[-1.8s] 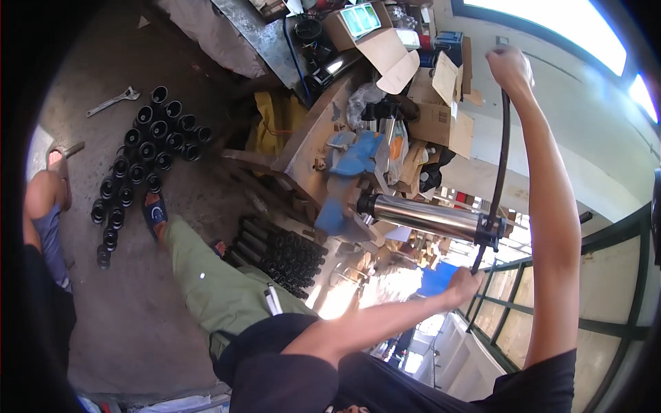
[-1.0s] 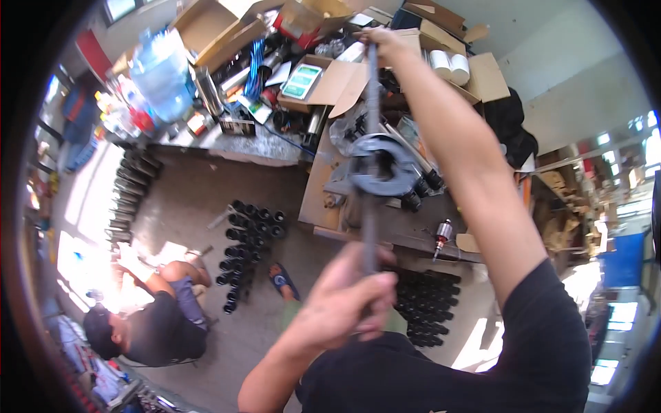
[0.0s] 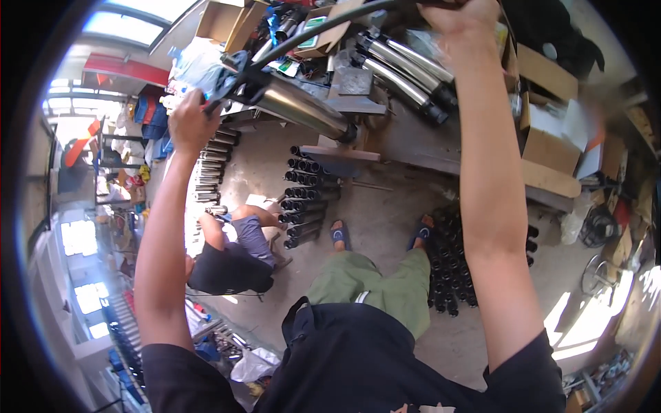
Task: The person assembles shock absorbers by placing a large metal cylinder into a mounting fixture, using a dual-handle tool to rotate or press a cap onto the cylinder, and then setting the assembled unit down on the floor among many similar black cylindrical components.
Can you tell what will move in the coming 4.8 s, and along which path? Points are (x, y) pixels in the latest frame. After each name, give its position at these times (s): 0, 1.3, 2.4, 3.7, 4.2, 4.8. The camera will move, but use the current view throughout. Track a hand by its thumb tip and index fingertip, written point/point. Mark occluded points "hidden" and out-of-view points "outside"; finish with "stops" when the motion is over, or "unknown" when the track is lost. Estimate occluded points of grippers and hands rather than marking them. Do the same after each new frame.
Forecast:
long dark metal rod: (305, 36) (275, 78) (361, 223) (380, 215) (332, 171) (369, 64)
steel cylinder with black end caps: (294, 105) (318, 94) (240, 86) (286, 154) (315, 155) (322, 88)
left hand: (215, 105)/(205, 102) (293, 74)/(315, 74) (197, 105)/(263, 78) (255, 138)/(303, 138) (302, 131)/(328, 133) (318, 71)/(338, 86)
right hand: outside (561, 169)/(539, 193) (445, 277)/(437, 269) (440, 271)/(438, 291) (450, 256)/(453, 273) (539, 136)/(556, 148)

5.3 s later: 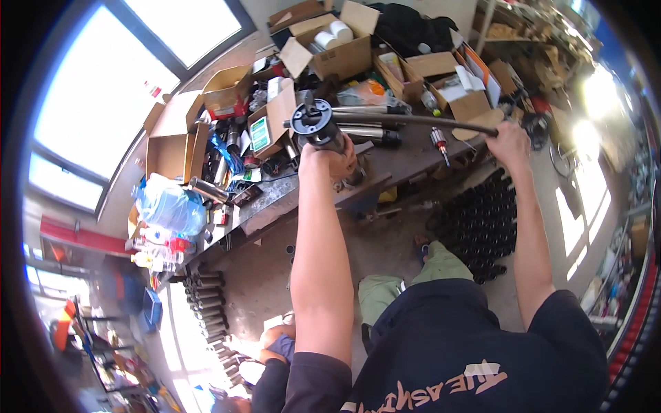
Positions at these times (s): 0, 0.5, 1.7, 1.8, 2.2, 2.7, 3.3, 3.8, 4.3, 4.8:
long dark metal rod: (403, 118) (411, 118) (431, 154) (429, 156) (422, 161) stops
steel cylinder with black end caps: (328, 142) (334, 142) (335, 172) (332, 173) (319, 168) (327, 178) (319, 170) (488, 217) (514, 288) (493, 282)
left hand: (328, 140)/(347, 153) (331, 137)/(351, 160) (318, 172)/(345, 158) (314, 171)/(342, 158) (301, 177)/(340, 164) (301, 179)/(340, 167) (294, 181)/(337, 169) (465, 249)/(464, 214) (633, 126)/(636, 132) (545, 183)/(546, 190)
right hand: (481, 133)/(495, 135) (493, 134)/(498, 133) (440, 201)/(442, 210) (436, 200)/(438, 209) (422, 197)/(425, 204) (453, 214)/(453, 222) (444, 227)/(446, 233) (516, 196)/(534, 173) (518, 290)/(530, 290) (497, 290)/(506, 290)

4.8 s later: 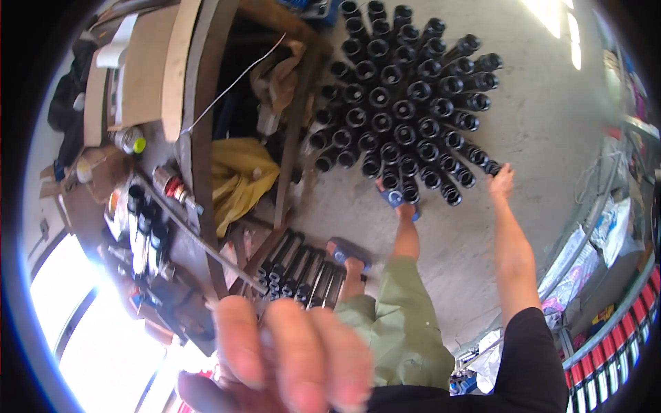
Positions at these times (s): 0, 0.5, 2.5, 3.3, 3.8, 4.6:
long dark metal rod: (191, 237) (191, 237) (191, 237) (205, 234) (215, 231) (216, 339)
steel cylinder with black end caps: (480, 158) (476, 171) stops
steel cylinder with black end caps: hidden hidden (268, 277) (289, 258) (296, 398) (150, 351)
right hand: (492, 175)/(504, 168) (499, 195)/(514, 189) (342, 219)/(354, 200) (292, 217)/(296, 195) (333, 232)/(340, 234) (355, 316)/(381, 316)

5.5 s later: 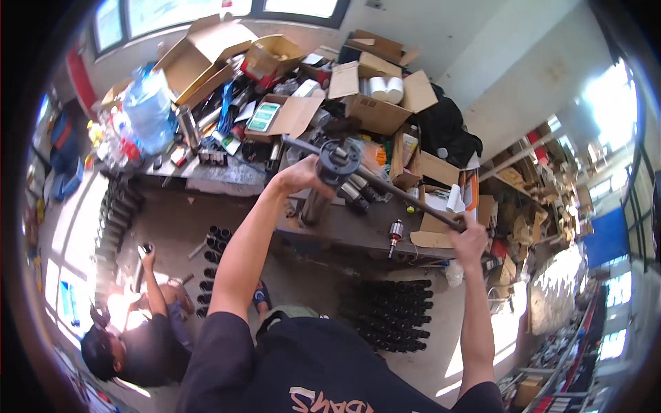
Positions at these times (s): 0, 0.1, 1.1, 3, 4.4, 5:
long dark metal rod: (380, 184) (360, 185) (409, 142) (254, 211) (333, 137) (360, 154)
steel cylinder with black end caps: (326, 181) (310, 182) (307, 188) stops
left hand: (325, 196)/(336, 166) (319, 186)/(323, 161) (337, 202)/(330, 222) (359, 126)/(368, 115) (247, 153)/(230, 150) (276, 132)/(260, 130)
right hand: (444, 238)/(453, 232) (407, 254)/(420, 233) (377, 83)/(381, 87) (206, 258)/(196, 271) (406, 166)/(411, 161) (424, 208)/(433, 206)

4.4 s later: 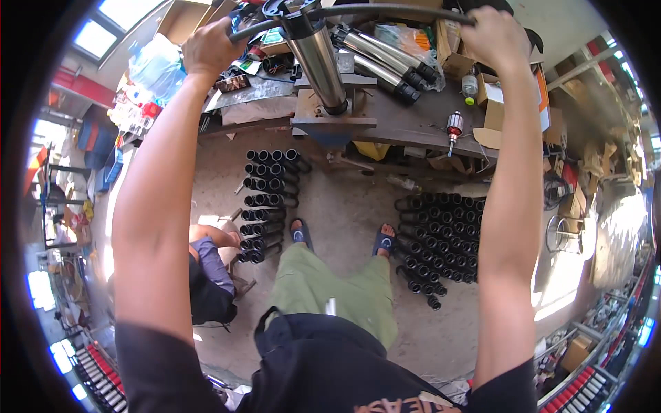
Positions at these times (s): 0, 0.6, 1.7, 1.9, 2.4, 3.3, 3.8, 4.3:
long dark metal rod: (356, 10) (381, 17) hidden (534, 191) (430, 173) (430, 167) (427, 173) (425, 179)
steel cylinder with black end caps: (318, 60) (318, 60) (297, 83) (288, 132) (335, 136) (330, 106) (330, 121) (331, 123)
left hand: (242, 37)/(223, 42) (275, 11)/(257, 15) (284, 111)/(285, 67) (282, 126)/(291, 137) (305, 113)/(358, 135) (300, 96)/(362, 109) (303, 92)/(352, 112) (305, 95)/(353, 112)
right hand: (454, 24)/(461, 21) (487, 60)/(500, 62) (493, 228)/(493, 239) (427, 253)/(426, 263) (425, 235)/(423, 248) (424, 239)/(422, 254) (423, 240)/(424, 254) (426, 240)/(428, 250)

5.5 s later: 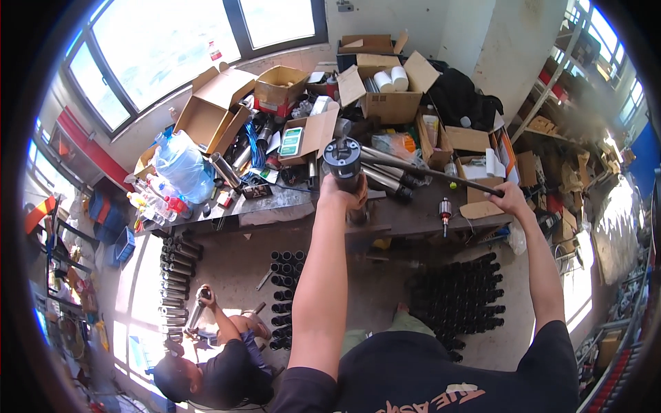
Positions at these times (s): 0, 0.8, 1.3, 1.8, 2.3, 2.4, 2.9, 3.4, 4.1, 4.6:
long dark metal rod: (434, 173) (436, 180) (436, 190) (432, 235) (420, 222) stops
steel cylinder with black end caps: (348, 178) (344, 175) (348, 176) (359, 217) (345, 216) (345, 213) (341, 208) (437, 254) (435, 360) (453, 342)
left hand: (339, 166)/(356, 178) (338, 183)/(354, 197) (343, 170)/(359, 185) (339, 211)/(361, 205) (332, 201)/(356, 213) (339, 197)/(354, 208) (336, 206)/(358, 210) (425, 295)/(431, 280) (343, 316)/(340, 312) (302, 319)/(294, 313)
right hand: (485, 197)/(494, 200) (499, 220)/(504, 219) (495, 226)/(500, 225) (427, 282)/(427, 288) (406, 254)/(407, 259) (413, 267)/(413, 270) (433, 320)/(435, 324) (463, 281)/(495, 258) (436, 368)/(444, 374) (452, 342)/(460, 344)

